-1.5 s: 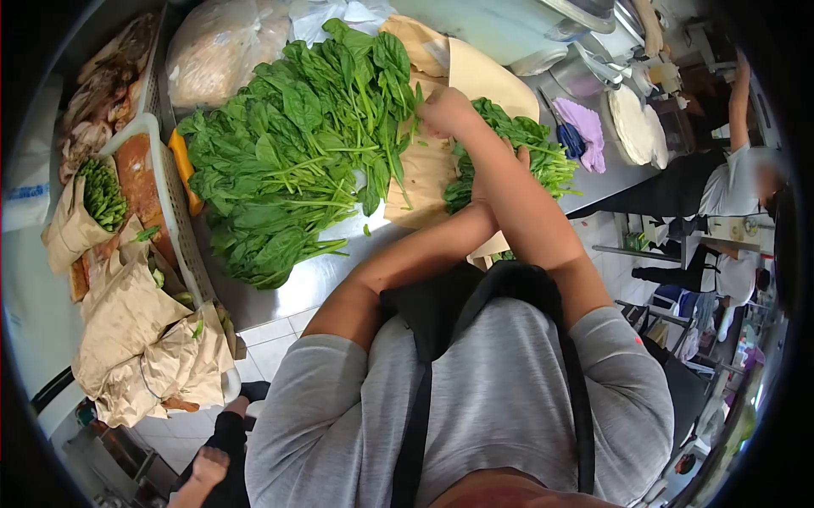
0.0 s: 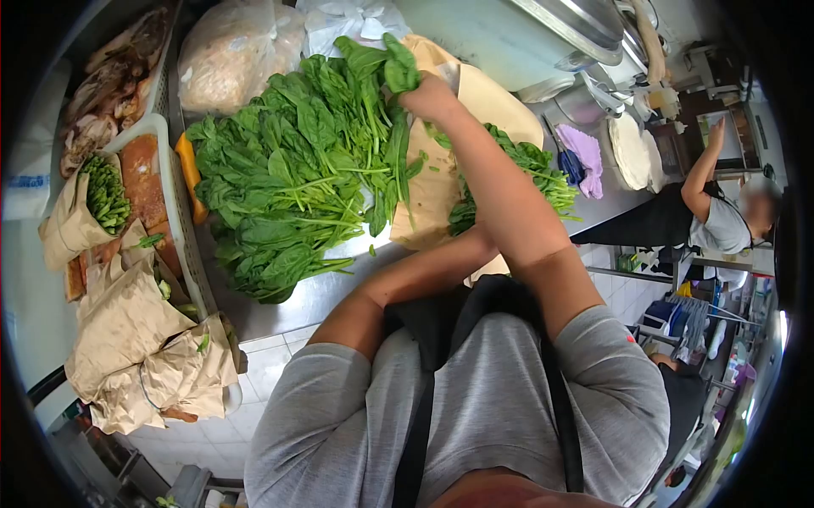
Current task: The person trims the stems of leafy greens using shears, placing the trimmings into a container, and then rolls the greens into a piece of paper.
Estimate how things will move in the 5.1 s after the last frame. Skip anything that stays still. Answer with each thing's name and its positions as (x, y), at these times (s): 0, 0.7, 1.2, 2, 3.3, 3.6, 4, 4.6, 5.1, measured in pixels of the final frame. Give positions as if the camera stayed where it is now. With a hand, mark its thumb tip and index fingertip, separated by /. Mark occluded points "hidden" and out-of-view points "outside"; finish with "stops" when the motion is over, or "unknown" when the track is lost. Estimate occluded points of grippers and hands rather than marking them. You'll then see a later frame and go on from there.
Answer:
bunch of leafy greens: (379, 91) (381, 68) (464, 56) (517, 179) (511, 197) (518, 184) (516, 162) (523, 147) (529, 152)
clean brown paper sheet: (499, 112) (499, 112) (499, 112) (499, 112) (541, 181) (558, 183) (548, 164) (545, 149) (557, 149)
left hand: (534, 208)/(532, 175) (537, 208)/(532, 175) (521, 219)/(524, 173) (521, 241)/(510, 195) (502, 272)/(509, 251) (526, 237)/(528, 234) (524, 193)/(519, 187) (521, 166)/(509, 166) (533, 200)/(559, 157)
right hand: (390, 101)/(404, 94) (377, 78)/(373, 73) (479, 30)/(451, 28) (548, 190)/(531, 159) (546, 191)/(533, 170) (542, 190)/(526, 169) (533, 190)/(521, 157) (532, 195)/(529, 154) (530, 200)/(526, 168)

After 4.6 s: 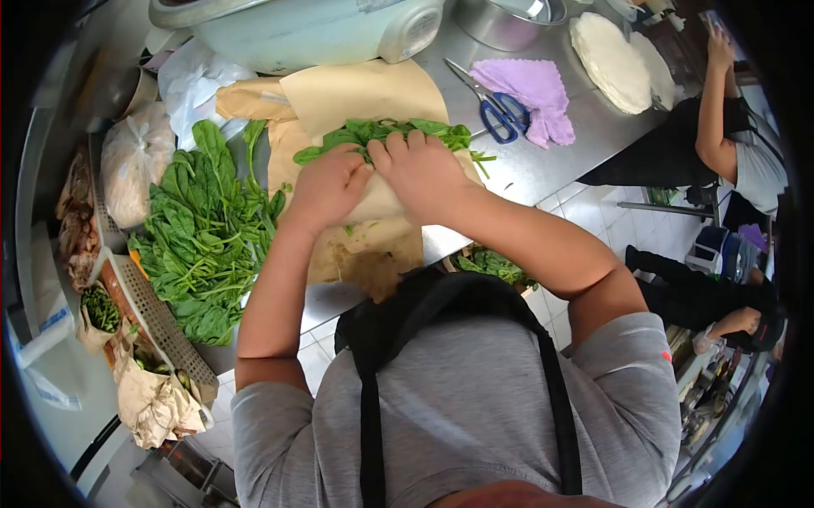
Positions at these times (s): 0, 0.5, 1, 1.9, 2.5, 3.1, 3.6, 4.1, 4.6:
bunch of leafy greens: (382, 135) (389, 139) (374, 151) (355, 160) (364, 138) hidden hidden hidden hidden
clean brown paper sheet: (379, 140) (383, 136) (387, 144) (379, 146) (379, 137) (379, 143) (380, 156) stops
left hand: (367, 170)/(358, 174) (400, 207)/(402, 142) (396, 214)/(403, 154) (399, 217)/(408, 176) (398, 196)/(384, 146) (387, 157)/(394, 121) (385, 155)/(385, 133) (362, 104)/(359, 94) (359, 121)/(356, 121)
right hand: (413, 193)/(386, 144) (412, 201)/(395, 160) (427, 170)/(405, 133) (389, 167)/(387, 161) (416, 186)/(375, 138) (407, 162)/(378, 110) (409, 190)/(384, 125) (406, 183)/(388, 130) (405, 186)/(392, 127)

